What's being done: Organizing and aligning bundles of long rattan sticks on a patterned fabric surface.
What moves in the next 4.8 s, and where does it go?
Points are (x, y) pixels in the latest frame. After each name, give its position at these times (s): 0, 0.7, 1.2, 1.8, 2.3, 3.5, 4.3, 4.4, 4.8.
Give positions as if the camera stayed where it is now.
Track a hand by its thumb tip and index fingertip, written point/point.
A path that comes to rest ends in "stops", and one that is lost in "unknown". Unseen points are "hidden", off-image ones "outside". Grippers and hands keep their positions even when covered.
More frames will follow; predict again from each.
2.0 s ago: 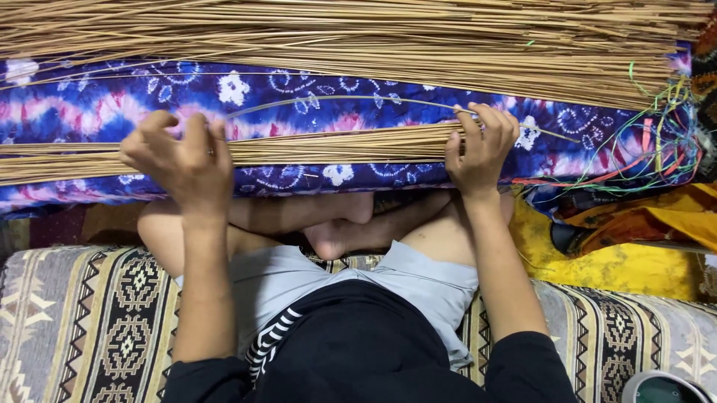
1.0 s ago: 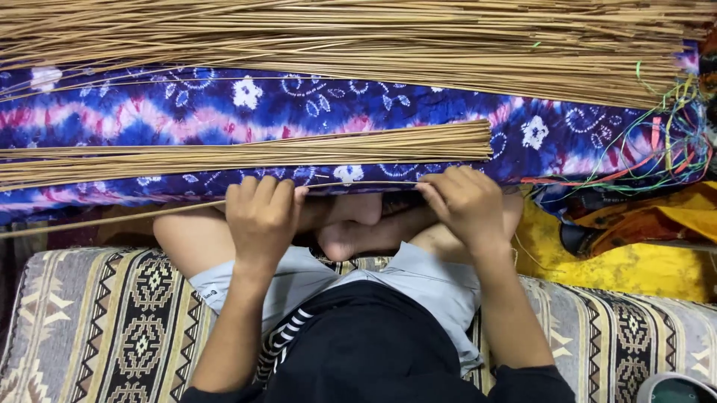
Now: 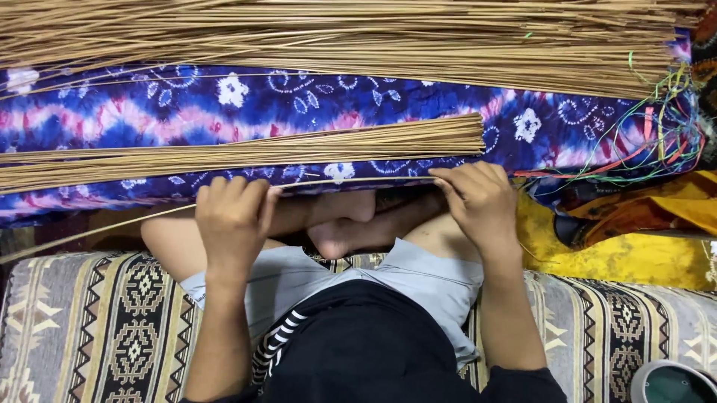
single thin rattan stick: (269, 188) (249, 220) (279, 198) (262, 205) (257, 213) (298, 190) (343, 192) (338, 185) (277, 206)
left hand: (276, 185)/(265, 188) (312, 202)/(296, 218) (272, 198)/(261, 203) (255, 202)/(247, 208) (304, 201)/(290, 207) (296, 191)/(286, 199) (311, 194)/(298, 202) (278, 187)/(264, 203) (304, 198)/(293, 205)
right hand: (437, 181)/(435, 176) (391, 195)/(395, 197) (403, 187)/(406, 187) (416, 185)/(414, 182) (414, 187)/(411, 183) (405, 183)/(403, 180) (384, 186)/(383, 185) (400, 179)/(404, 181) (391, 189)/(390, 186)

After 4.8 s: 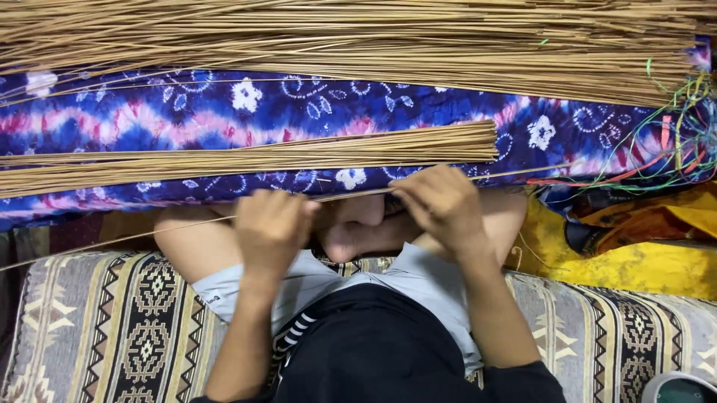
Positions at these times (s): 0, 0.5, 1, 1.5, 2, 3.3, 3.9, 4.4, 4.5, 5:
single thin rattan stick: (286, 205) (281, 192) (242, 211) (247, 196) (294, 200) (349, 187) (295, 186) (342, 186) (343, 199) (330, 194)
left hand: (313, 198)/(302, 205) (274, 188)/(259, 195) (320, 197)/(302, 205) (283, 183)/(271, 190) (312, 193)/(299, 199) (288, 189)/(270, 195) (305, 184)/(285, 198) (302, 183)/(282, 199) (338, 195)/(321, 204) (280, 195)/(269, 200)
right hand: (400, 190)/(398, 186) (434, 179)/(435, 177) (401, 187)/(402, 184) (438, 171)/(441, 170) (402, 192)/(404, 191) (415, 182)/(417, 180) (417, 173)/(418, 171) (402, 180)/(402, 178) (376, 197)/(378, 193) (410, 187)/(412, 187)

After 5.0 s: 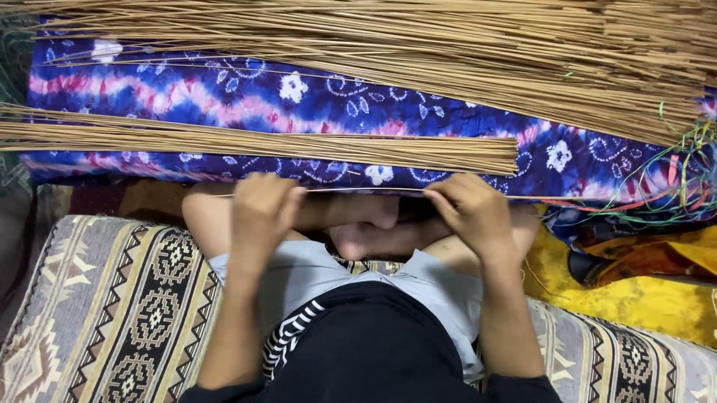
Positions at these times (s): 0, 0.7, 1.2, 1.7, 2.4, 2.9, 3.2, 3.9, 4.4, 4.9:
single thin rattan stick: (353, 190) (324, 190) (306, 185) (289, 181) hidden hidden hidden hidden hidden hidden
small bundle of rattan sticks: (271, 144) (271, 144) (271, 144) (271, 144) (277, 151) (272, 154) (273, 152) (282, 155) (296, 151) (295, 142)
left hand: (305, 186)/(294, 191) (313, 188)/(301, 195) (315, 183)/(306, 184) (343, 178)/(332, 178) (308, 144)/(301, 138) (312, 144)/(303, 140) (312, 142)/(301, 140) (287, 132)/(273, 149) (305, 130)/(296, 146) (324, 158)/(330, 137)
right hand: (429, 192)/(431, 192) (417, 186)/(412, 183) (431, 186)/(430, 186) (416, 175)/(416, 174) (455, 183)/(466, 139) (464, 194)/(478, 170) (470, 189)/(478, 166) (618, 153)/(570, 108) (459, 164)/(461, 171) (458, 165)/(468, 146)

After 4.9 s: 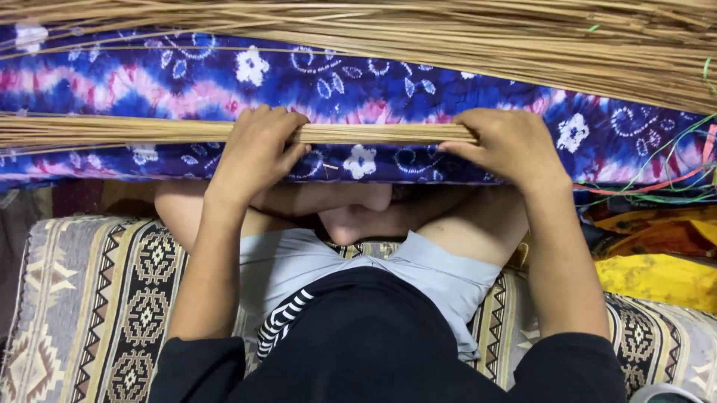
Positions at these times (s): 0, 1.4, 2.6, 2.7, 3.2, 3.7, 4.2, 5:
small bundle of rattan sticks: (269, 132) (273, 114) (280, 102) stops
left hand: (302, 149)/(305, 126) (302, 123)/(297, 114) (304, 111)/(302, 100) (304, 112)/(302, 102) (312, 118)/(301, 111) (304, 118)/(299, 115) (306, 113)/(303, 106) (300, 114)/(298, 106)
right hand: (448, 150)/(459, 128) (479, 138)/(474, 124) (512, 132)/(490, 104) (510, 128)/(493, 100) (505, 125)/(488, 98) (501, 129)/(481, 102) (496, 127)/(486, 106) (491, 131)/(479, 106)

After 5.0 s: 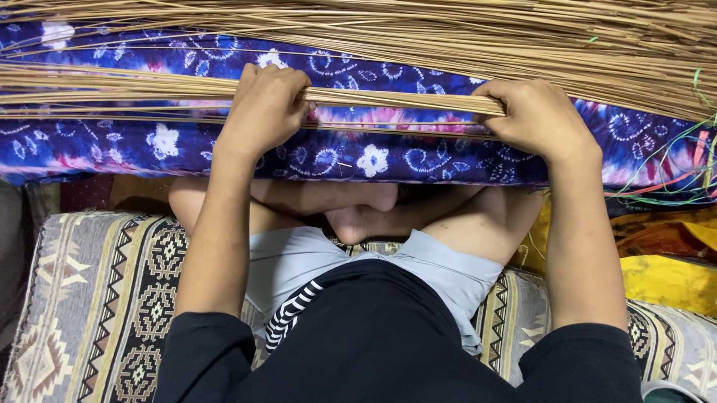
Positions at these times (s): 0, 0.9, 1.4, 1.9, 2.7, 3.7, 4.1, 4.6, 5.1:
right hand: (487, 122)/(476, 99) (489, 119)/(478, 104) (484, 130)/(481, 112) (484, 124)/(484, 110) (496, 116)/(480, 100) (499, 113)/(482, 101) (500, 113)/(475, 89) (470, 127)/(469, 104) (485, 120)/(467, 102)

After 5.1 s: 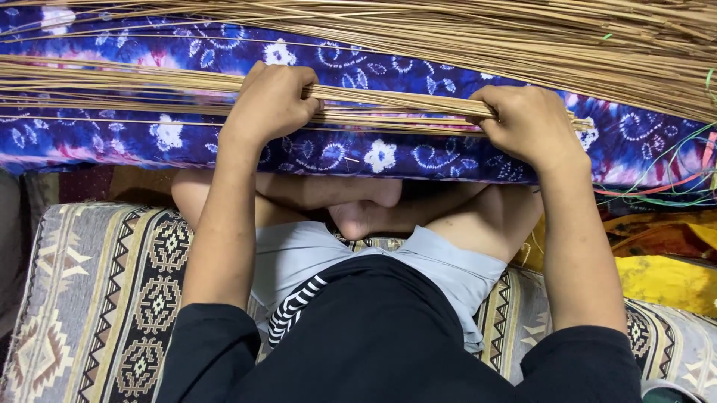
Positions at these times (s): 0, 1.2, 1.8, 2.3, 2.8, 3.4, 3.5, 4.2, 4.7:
left hand: (313, 105)/(307, 103) (320, 107)/(316, 101) (324, 106)/(316, 98) (324, 102)/(317, 96) (328, 102)/(322, 91) (326, 101)/(321, 92) (325, 101)/(324, 89) (320, 101)/(319, 91) (319, 96)/(323, 88)
right hand: (493, 117)/(475, 99) (483, 128)/(478, 110) (493, 122)/(477, 103) (482, 123)/(478, 100) (487, 122)/(485, 103) (490, 121)/(482, 101) (494, 118)/(483, 105) (484, 118)/(482, 99) (481, 116)/(482, 100)

